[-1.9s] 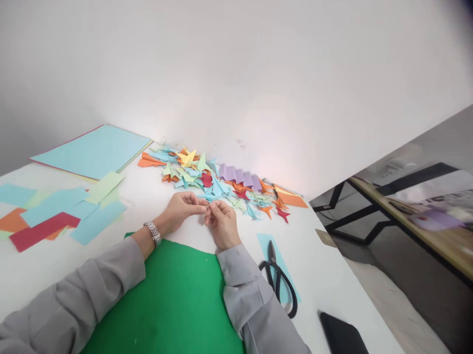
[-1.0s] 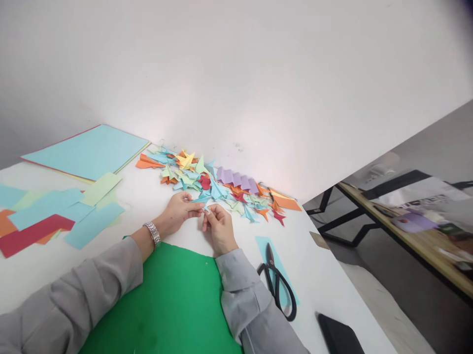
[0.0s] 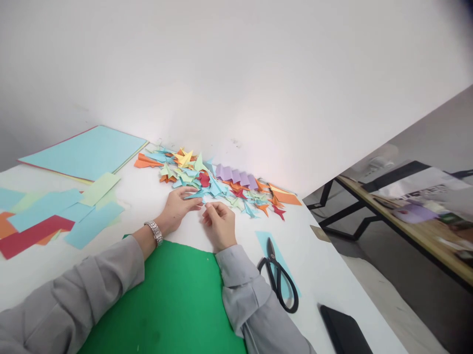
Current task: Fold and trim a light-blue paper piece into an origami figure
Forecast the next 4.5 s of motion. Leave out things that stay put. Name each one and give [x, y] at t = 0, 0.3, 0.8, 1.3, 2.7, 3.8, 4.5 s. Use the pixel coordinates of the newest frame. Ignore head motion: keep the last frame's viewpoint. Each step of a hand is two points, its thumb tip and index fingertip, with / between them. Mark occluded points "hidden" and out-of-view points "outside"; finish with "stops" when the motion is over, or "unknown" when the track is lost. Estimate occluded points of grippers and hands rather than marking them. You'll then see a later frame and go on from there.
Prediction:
light-blue origami figure: [195, 196] [197, 196] [196, 195] [195, 194] [205, 198] [214, 204] [210, 207]
left hand: [205, 199]/[197, 191] [208, 200]/[198, 195] [207, 199]/[197, 194] [205, 197]/[195, 192] [212, 201]/[202, 201] [201, 194]/[202, 194] [200, 210]/[201, 207]
right hand: [207, 203]/[207, 210] [205, 205]/[205, 210] [207, 205]/[206, 211] [210, 205]/[209, 211] [198, 208]/[195, 213] [220, 199]/[222, 201] [212, 200]/[214, 202]

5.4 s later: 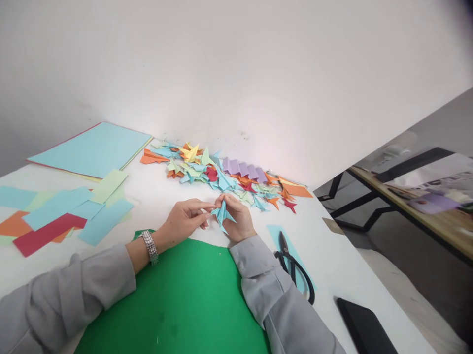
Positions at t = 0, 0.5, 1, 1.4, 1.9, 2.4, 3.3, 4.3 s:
left hand: [213, 215]/[218, 210] [213, 219]/[216, 214] [209, 216]/[214, 215] [209, 217]/[213, 215] [207, 215]/[209, 212] [210, 218]/[208, 216] [213, 215]/[208, 213] [214, 218]/[211, 212]

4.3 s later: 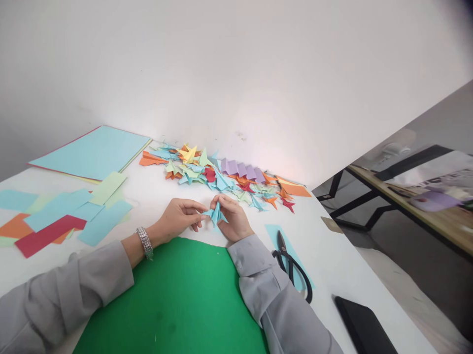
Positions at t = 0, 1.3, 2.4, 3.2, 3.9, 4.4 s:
light-blue origami figure: [216, 214] [206, 214] [195, 205] [194, 211] stops
left hand: [211, 218]/[209, 212] [211, 222]/[207, 201] [204, 205]/[206, 204] [203, 213]/[201, 211] [205, 209]/[200, 212] [205, 206]/[201, 210]
right hand: [217, 197]/[215, 201] [209, 201]/[206, 203] [204, 208]/[208, 204] [199, 212]/[203, 210] [202, 212]/[202, 212] [200, 217]/[203, 212]

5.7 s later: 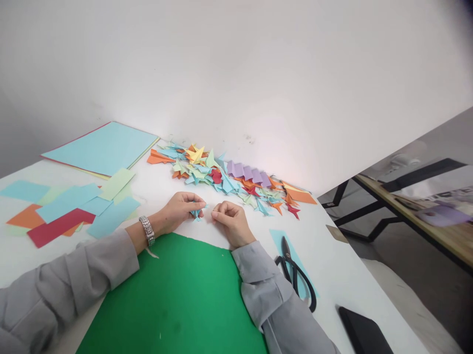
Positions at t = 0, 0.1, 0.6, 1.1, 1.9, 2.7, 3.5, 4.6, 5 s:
left hand: [210, 204]/[205, 206] [210, 206]/[205, 207] [210, 207]/[205, 209] [211, 207]/[207, 210] [211, 215]/[206, 216] [208, 215]/[211, 209] [206, 214]/[212, 208] stops
right hand: [211, 212]/[222, 219] [210, 214]/[217, 212] [212, 207]/[213, 205] [206, 214]/[210, 211] [207, 219]/[211, 217] [209, 214]/[210, 214] [208, 211]/[211, 212] [207, 211]/[210, 209] [204, 213]/[205, 212]

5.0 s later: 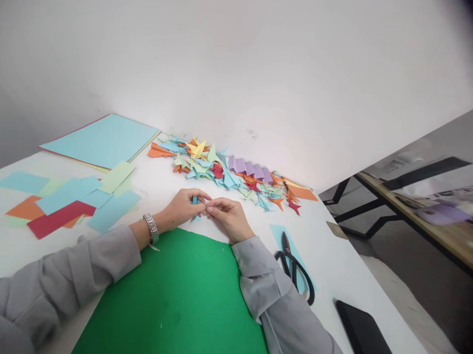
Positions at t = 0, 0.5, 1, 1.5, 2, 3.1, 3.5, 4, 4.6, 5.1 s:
left hand: [206, 207]/[211, 202] [205, 206]/[211, 199] [204, 207]/[211, 197] [205, 207]/[211, 197] [207, 206]/[210, 198] [206, 204]/[209, 196] [206, 205]/[209, 197] [203, 204]/[207, 189] [207, 202]/[208, 190] [206, 208]/[212, 194]
right hand: [206, 208]/[207, 207] [206, 206]/[207, 205] [207, 206]/[209, 205] [208, 207]/[211, 199] [207, 208]/[210, 201] [208, 205]/[213, 196] [208, 204]/[214, 195] [210, 206]/[212, 187] [212, 199]/[211, 196] [208, 208]/[200, 203]

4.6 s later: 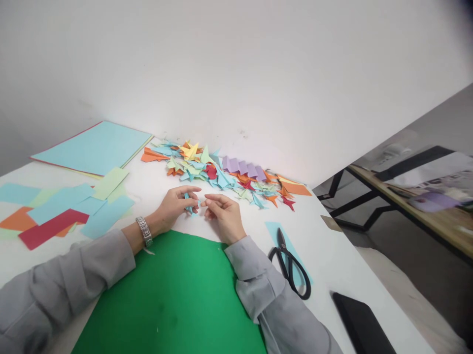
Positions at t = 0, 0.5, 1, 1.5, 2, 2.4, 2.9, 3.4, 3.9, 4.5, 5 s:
left hand: [200, 203]/[201, 191] [199, 209]/[206, 195] [200, 211]/[206, 196] [201, 211]/[207, 196] [201, 212]/[207, 198] [201, 212]/[208, 200] [200, 209]/[206, 195] [202, 210]/[206, 195] [203, 208]/[205, 195] [203, 205]/[204, 196] [202, 209]/[205, 199]
right hand: [205, 200]/[205, 197] [201, 208]/[194, 204] [199, 213]/[195, 207] [198, 212]/[198, 207] [199, 213]/[202, 211] [200, 214]/[202, 210] [202, 207]/[200, 211] stops

